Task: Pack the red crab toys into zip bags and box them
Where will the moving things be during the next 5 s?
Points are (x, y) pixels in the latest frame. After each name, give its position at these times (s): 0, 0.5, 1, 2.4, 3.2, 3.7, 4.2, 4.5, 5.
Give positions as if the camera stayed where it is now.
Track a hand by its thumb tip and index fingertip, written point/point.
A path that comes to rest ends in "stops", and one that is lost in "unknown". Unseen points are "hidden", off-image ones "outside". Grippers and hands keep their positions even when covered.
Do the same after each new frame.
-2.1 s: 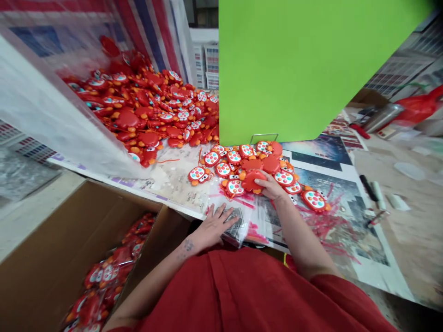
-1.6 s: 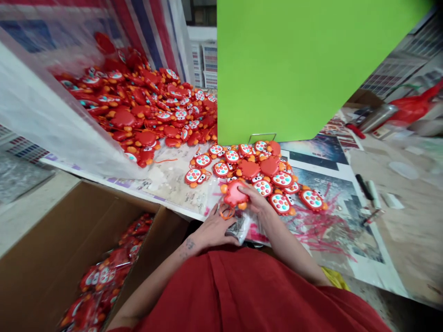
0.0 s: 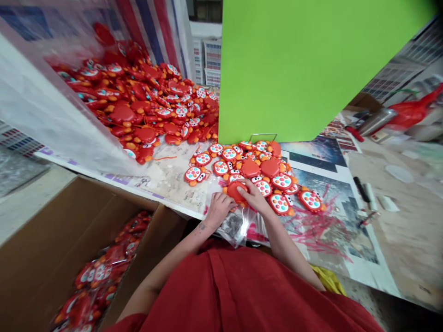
red crab toy: (237, 191) (237, 200) (233, 219) (237, 218) (236, 218) (236, 215) (25, 239) (122, 261) (122, 261)
clear plastic bag: (234, 223) (236, 222) (233, 220) (237, 220) (236, 220) (236, 219) (24, 244) (119, 263) (119, 263)
left hand: (235, 205)/(234, 205) (235, 199)/(234, 200) (230, 197)/(229, 193) (227, 200)/(229, 199) (226, 202)/(228, 201) (226, 199)/(224, 192) (91, 210)/(69, 192) (231, 211)/(239, 208) (239, 203)/(237, 202)
right hand: (238, 189)/(236, 181) (246, 193)/(243, 190) (246, 189)/(243, 182) (314, 221)/(310, 216) (256, 204)/(253, 202) (252, 202)/(253, 197) (253, 202)/(250, 199) (255, 204)/(251, 201) (271, 206)/(276, 192)

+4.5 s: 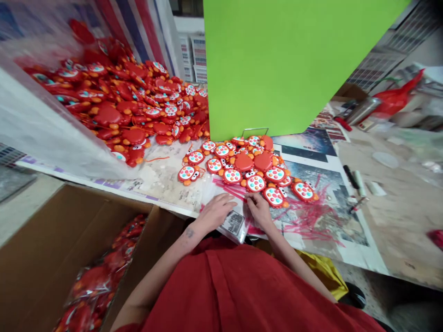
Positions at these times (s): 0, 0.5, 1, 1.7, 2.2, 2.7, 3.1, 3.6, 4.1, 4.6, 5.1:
red crab toy: (274, 196) (273, 194) (263, 191) (239, 198) (238, 197) (239, 197) (238, 197) (237, 204) (236, 208) (231, 212) (232, 216)
clear plastic bag: (233, 220) (233, 220) (235, 216) (234, 219) (235, 219) (234, 219) (234, 220) (232, 225) (229, 221) (231, 210) (232, 219)
left hand: (227, 208)/(234, 204) (235, 200)/(233, 198) (235, 200)/(235, 187) (233, 197)/(235, 198) (232, 197)/(235, 197) (232, 197)/(235, 197) (233, 197)/(234, 199) (233, 203)/(234, 203) (233, 201)/(233, 203) (223, 190)/(221, 183) (227, 194)/(232, 191)
right hand: (250, 199)/(246, 196) (266, 200)/(270, 186) (258, 196)/(258, 182) (245, 189)/(239, 188) (262, 206)/(262, 200) (292, 202)/(292, 192) (249, 198)/(245, 192) (249, 198)/(245, 189) (246, 201)/(244, 184) (246, 189)/(240, 176) (230, 190)/(223, 183)

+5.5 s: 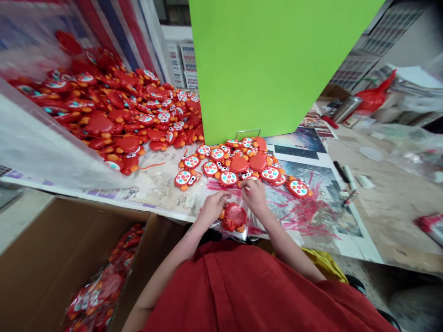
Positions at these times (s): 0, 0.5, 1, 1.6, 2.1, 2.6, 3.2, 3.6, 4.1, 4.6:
red crab toy: (233, 217) (234, 218) (235, 215) (229, 210) (12, 252) (120, 246) stops
red crab toy: (252, 183) (252, 183) (252, 183) (252, 183) (252, 184) (257, 180) (261, 183) (257, 192) (249, 179) (239, 192)
clear plastic bag: (233, 219) (233, 219) (234, 218) (228, 212) (22, 253) (119, 246) stops
left hand: (226, 198)/(231, 195) (224, 199)/(223, 199) (222, 199)/(222, 197) (216, 194)/(212, 190) (120, 207)/(112, 194) (232, 201)/(231, 197) (230, 197)/(229, 195) (230, 194)/(230, 186) (229, 195)/(230, 193) unknown
right hand: (246, 189)/(241, 187) (271, 198)/(268, 196) (250, 202)/(249, 200) (248, 201)/(248, 197) (248, 191)/(251, 179) (258, 184)/(259, 174) (266, 184)/(264, 179) (257, 201)/(251, 187) (246, 185)/(248, 171) (232, 182)/(231, 179)

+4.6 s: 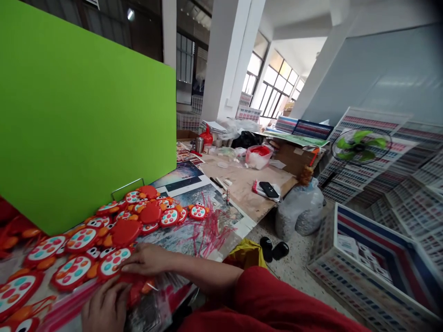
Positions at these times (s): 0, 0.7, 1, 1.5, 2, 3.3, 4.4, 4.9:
red crab toy: (135, 281) (131, 287) (133, 303) (132, 314) (137, 309) (145, 324) (143, 314) (149, 306)
clear plastic bag: (145, 305) (144, 312) (139, 306) (126, 328) (126, 327) outside (133, 328) (140, 322)
right hand: (124, 271)/(121, 268) (150, 267)/(139, 257) (139, 268)/(128, 256) (139, 262)/(133, 256) (128, 278)/(124, 281) (100, 313)/(78, 315) (145, 280)/(144, 279) (155, 275)/(153, 278)

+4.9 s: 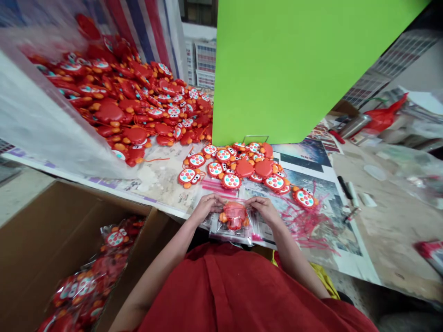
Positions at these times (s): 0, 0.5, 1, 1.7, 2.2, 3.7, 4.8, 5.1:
red crab toy: (235, 215) (227, 208) (65, 226) (97, 252) stops
red crab toy: (305, 198) (305, 198) (305, 198) (302, 194) (299, 187) (235, 209) (233, 221) (233, 215)
clear plastic bag: (234, 218) (228, 212) (184, 225) (96, 253) stops
left hand: (220, 199)/(221, 202) (216, 194)/(212, 189) (92, 209)/(59, 196) (231, 204)/(228, 200) (232, 203)/(233, 193) (233, 201)/(233, 203) (223, 200)/(230, 198) (221, 196)/(223, 195)
right hand: (250, 204)/(246, 204) (248, 203)/(244, 197) (244, 205)/(241, 200) (291, 191)/(300, 185) (292, 192)/(300, 181) (243, 194)/(239, 182) (226, 194)/(217, 186) (264, 191)/(261, 188)

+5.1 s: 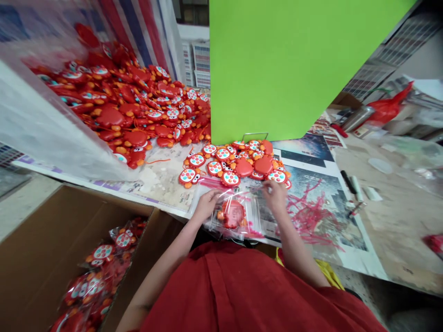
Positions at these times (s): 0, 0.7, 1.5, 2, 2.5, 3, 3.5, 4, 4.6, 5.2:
red crab toy: (233, 213) (230, 211) (231, 212) (217, 193) outside hidden hidden hidden hidden hidden
red crab toy: (244, 167) (244, 167) (244, 167) (244, 167) (244, 167) (244, 167) (244, 167) (244, 167) (234, 172) (248, 179)
clear plastic bag: (233, 214) (229, 215) (230, 216) (216, 197) outside hidden hidden hidden hidden hidden
stack of clear plastic bags: (227, 226) (227, 226) (227, 226) (227, 226) (220, 214) (227, 213) (234, 215) stops
left hand: (221, 195)/(223, 194) (218, 195)/(217, 196) (217, 197)/(217, 199) (199, 186)/(195, 179) (175, 208)/(154, 183) (223, 233)/(221, 202) (233, 237)/(241, 216) (241, 243)/(239, 217) (237, 206)/(234, 201) (236, 202)/(229, 184)
right hand: (265, 188)/(262, 185) (237, 197)/(235, 197) (245, 198)/(244, 198) (238, 205)/(236, 198) (236, 206)/(235, 197) (237, 208)/(243, 193) (232, 192)/(230, 186) (230, 190)/(230, 190) (230, 176)/(234, 164) (252, 181)/(252, 169)

